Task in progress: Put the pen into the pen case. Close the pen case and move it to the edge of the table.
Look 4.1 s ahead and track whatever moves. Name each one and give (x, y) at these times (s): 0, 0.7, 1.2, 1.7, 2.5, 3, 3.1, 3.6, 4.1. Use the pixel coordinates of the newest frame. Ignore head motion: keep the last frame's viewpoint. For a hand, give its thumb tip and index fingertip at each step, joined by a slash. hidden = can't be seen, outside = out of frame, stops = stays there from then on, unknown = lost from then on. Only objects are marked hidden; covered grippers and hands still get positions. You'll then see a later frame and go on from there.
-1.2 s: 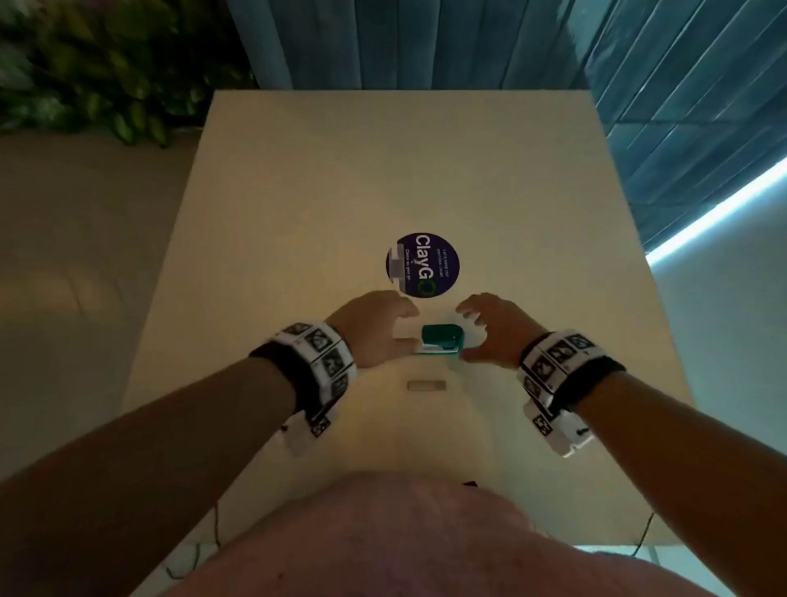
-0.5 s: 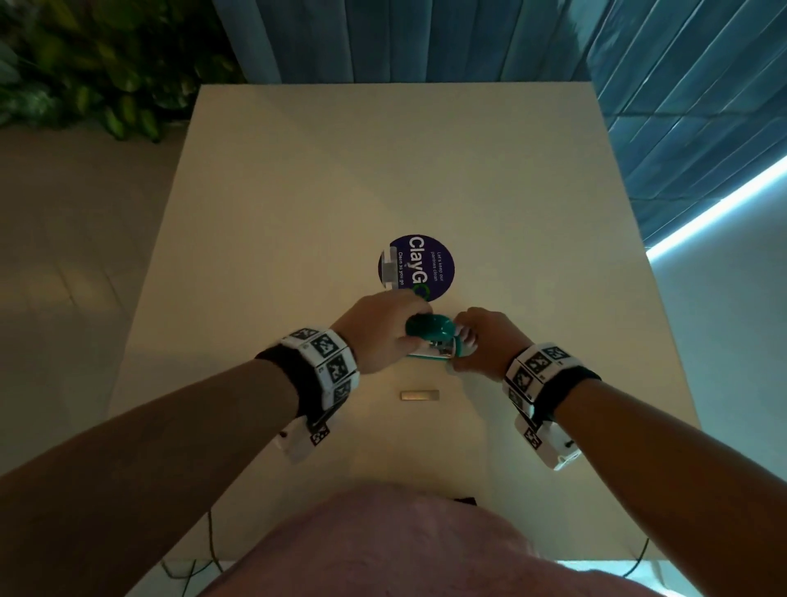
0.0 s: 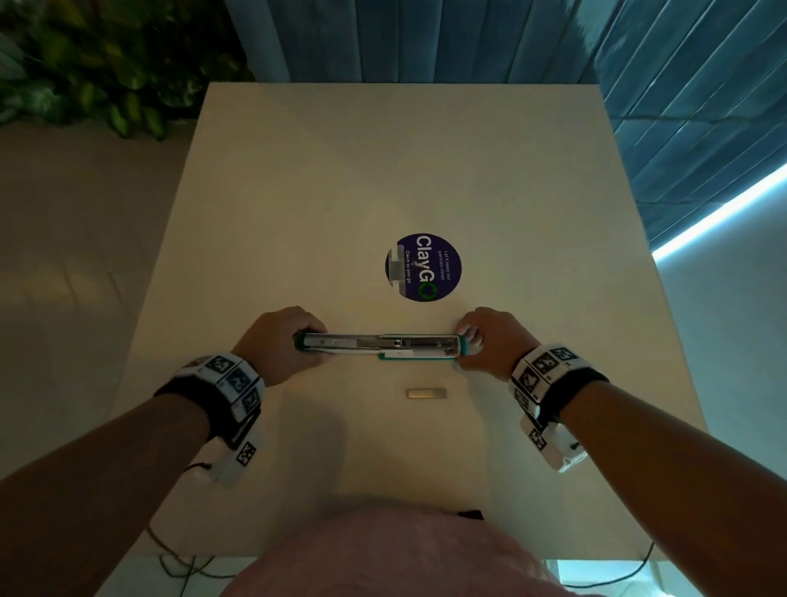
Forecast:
green and white stapler: (391, 345) (388, 344) (388, 344) (387, 343) (424, 340) (434, 344) (432, 343) (424, 343) (423, 305)
strip of metal staples: (427, 393) (436, 362) (443, 340) hidden hidden hidden hidden hidden hidden
left hand: (328, 359)/(326, 339) (326, 357)/(325, 338) (327, 356)/(325, 339) (328, 356)/(326, 337) (398, 343)/(402, 315) (416, 346)/(421, 341) (415, 346)/(421, 341) (398, 355)/(398, 319) (398, 309)/(401, 291)
right hand: (458, 366)/(457, 339) (421, 393)/(419, 390) (438, 337)/(431, 335) (435, 337)/(428, 340) (450, 363)/(448, 337) (454, 358)/(452, 335) (452, 358)/(451, 334) (455, 368)/(455, 329) (473, 375)/(478, 329)

